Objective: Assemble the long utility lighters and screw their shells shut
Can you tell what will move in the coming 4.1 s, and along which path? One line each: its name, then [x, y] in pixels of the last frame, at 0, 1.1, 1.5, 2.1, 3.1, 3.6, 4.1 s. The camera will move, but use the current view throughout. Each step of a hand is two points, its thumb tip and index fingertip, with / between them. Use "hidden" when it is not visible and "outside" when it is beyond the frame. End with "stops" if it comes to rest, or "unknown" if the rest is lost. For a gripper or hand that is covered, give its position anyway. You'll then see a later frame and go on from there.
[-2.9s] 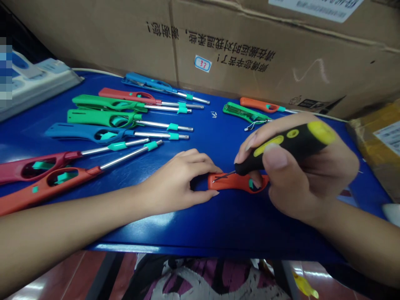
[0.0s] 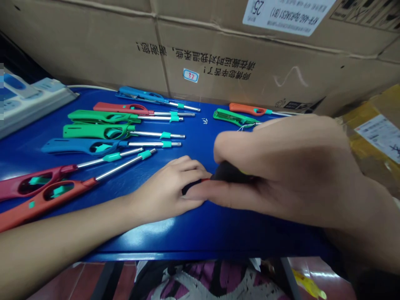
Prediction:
black and yellow screwdriver: [228, 173] [238, 147] [233, 150] [225, 155] hidden hidden hidden
orange utility lighter: hidden [240, 179] [236, 174] [214, 183] [214, 184] [211, 183] [237, 181]
left hand: [208, 194]/[214, 185] [211, 190]/[210, 176] [211, 189]/[213, 182] [209, 188]/[219, 176] [211, 189]/[220, 178] [210, 189]/[214, 182] [211, 188]/[212, 183]
right hand: [196, 181]/[229, 176] [195, 151]/[234, 153] [208, 178]/[202, 175] [181, 142]/[204, 149] [201, 158]/[212, 166] [206, 168]/[215, 174] unknown

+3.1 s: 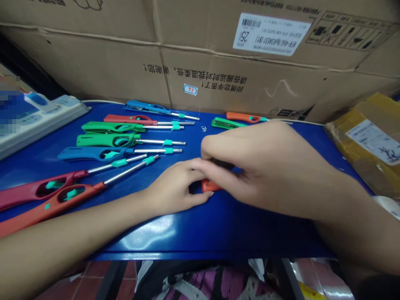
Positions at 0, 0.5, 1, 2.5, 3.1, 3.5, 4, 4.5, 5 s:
black and yellow screwdriver: hidden hidden hidden hidden [215, 165] [235, 148] [230, 153] stops
orange utility lighter: [212, 186] [210, 186] [234, 183] [219, 184] [222, 183] [224, 183] [208, 183] [210, 170] [217, 170]
left hand: [209, 191]/[218, 180] [209, 191]/[213, 184] [209, 190]/[211, 186] [209, 191]/[213, 181] [207, 188]/[214, 181] [201, 190]/[200, 185] [173, 186]/[177, 186] [189, 174]/[181, 178] [200, 178]/[193, 180]
right hand: [197, 159]/[208, 167] [201, 167]/[209, 173] unknown

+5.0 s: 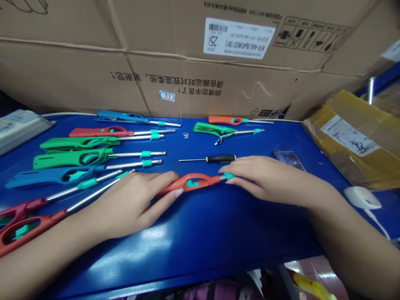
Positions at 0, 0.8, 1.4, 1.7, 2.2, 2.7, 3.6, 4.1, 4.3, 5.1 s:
orange utility lighter: [199, 181] [198, 181] [196, 185] [198, 182] [199, 178] [201, 183] [203, 180] [203, 179] [205, 155] [224, 121]
left hand: [180, 193]/[175, 194] [180, 190]/[172, 201] [176, 198]/[181, 189] [177, 193]/[176, 195] [182, 187]/[189, 176] [186, 193]/[187, 189] [188, 186]/[185, 178] [186, 180]/[184, 181] [173, 161]/[169, 166] [209, 116]/[204, 113]
right hand: [227, 181]/[222, 183] [217, 183]/[216, 179] [222, 180]/[215, 179] [222, 178]/[213, 175] [208, 181]/[206, 172] [210, 182]/[216, 185] [211, 181]/[212, 179] [209, 175]/[209, 171] [229, 146]/[224, 134] [230, 151]/[227, 141]

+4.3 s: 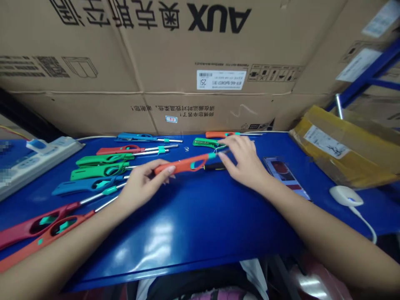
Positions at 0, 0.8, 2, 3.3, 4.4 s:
orange utility lighter: [199, 163] [217, 137] [227, 142] stops
green lighter shell half: [206, 143] [206, 143] [219, 148] [197, 189] [192, 181]
green lighter shell half: [207, 140] [207, 140] [220, 145] [199, 194] [188, 197]
metal nozzle tube with wires: [241, 144] [241, 144] [237, 145] [235, 182] hidden
teal plastic trigger: hidden hidden [225, 148] [216, 174] [216, 174]
left hand: [176, 169]/[174, 174] [206, 133]/[202, 131] [210, 151]/[210, 144] [191, 197]/[188, 194] [189, 202]/[188, 198]
right hand: [220, 156]/[217, 147] [225, 161]/[222, 153] [235, 156]/[234, 148] [222, 189]/[229, 188] [207, 195]/[209, 191]

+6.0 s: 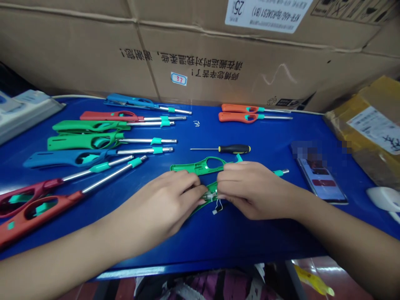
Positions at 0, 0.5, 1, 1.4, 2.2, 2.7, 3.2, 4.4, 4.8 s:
green lighter shell half: [199, 167] [200, 166] [213, 156] [201, 205] [211, 220] [211, 220] [213, 207] [209, 195] [209, 196]
green lighter shell half: [203, 197] [206, 188] [210, 179] [203, 165] [203, 166] [201, 168] [203, 164] stops
metal nozzle tube with wires: [273, 174] [288, 173] hidden hidden hidden hidden hidden [252, 183] [254, 189]
clear fuel tank: [206, 197] [205, 190] [202, 183] [192, 173] [203, 175] stops
left hand: [202, 198]/[207, 195] [202, 199]/[208, 188] [198, 190]/[207, 180] [195, 175]/[200, 170] [203, 201]/[205, 184] [189, 171]/[195, 164] [198, 221]/[188, 222] [200, 192]/[197, 178] [200, 201]/[199, 191]
right hand: [221, 192]/[229, 201] [222, 175]/[220, 175] [230, 161]/[237, 164] [234, 203]/[243, 205] [237, 178]/[241, 184] [234, 179]/[233, 181] [242, 178]/[244, 181] [243, 186]/[246, 189] [245, 192]/[247, 194]

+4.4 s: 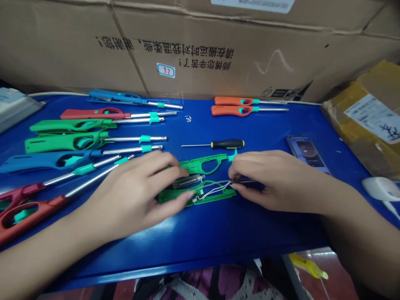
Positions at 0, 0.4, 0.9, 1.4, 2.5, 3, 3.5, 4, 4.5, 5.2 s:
metal nozzle tube with wires: [245, 180] [247, 186] [249, 189] [241, 184] hidden hidden [243, 181] [244, 180] [244, 180] [242, 177]
left hand: [190, 191]/[188, 177] [190, 201]/[189, 190] [190, 199]/[186, 189] [187, 199]/[179, 193] [189, 192]/[195, 186] [189, 192]/[193, 186] [190, 192]/[199, 185] [189, 191]/[195, 186] stops
right hand: [235, 183]/[238, 186] [238, 190]/[239, 191] [242, 193]/[243, 195] [237, 186]/[243, 191] [224, 194]/[221, 196] [220, 191]/[222, 196] [219, 193]/[212, 193] [220, 191]/[213, 194] [221, 194]/[216, 195] [220, 189]/[215, 192]

